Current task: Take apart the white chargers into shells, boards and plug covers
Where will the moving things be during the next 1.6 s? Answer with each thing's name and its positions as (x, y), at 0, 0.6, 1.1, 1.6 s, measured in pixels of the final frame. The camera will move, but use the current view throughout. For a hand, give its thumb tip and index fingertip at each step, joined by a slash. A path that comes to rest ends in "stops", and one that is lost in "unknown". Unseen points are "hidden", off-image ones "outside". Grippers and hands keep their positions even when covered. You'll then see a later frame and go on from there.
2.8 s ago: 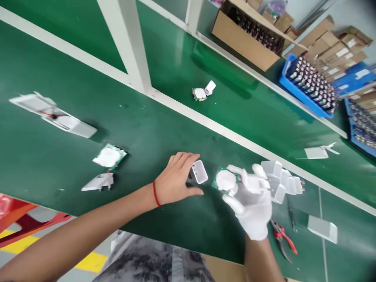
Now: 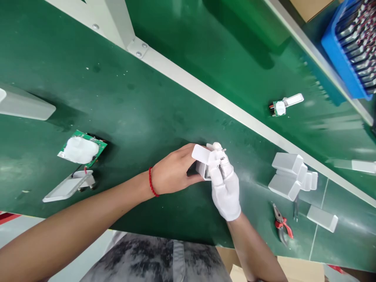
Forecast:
green circuit board with white plug cover: (211, 160) (209, 159) (211, 159) (206, 151)
left hand: (206, 173)/(212, 156) (203, 171)/(211, 155) (203, 172)/(212, 153) (205, 170)/(208, 148)

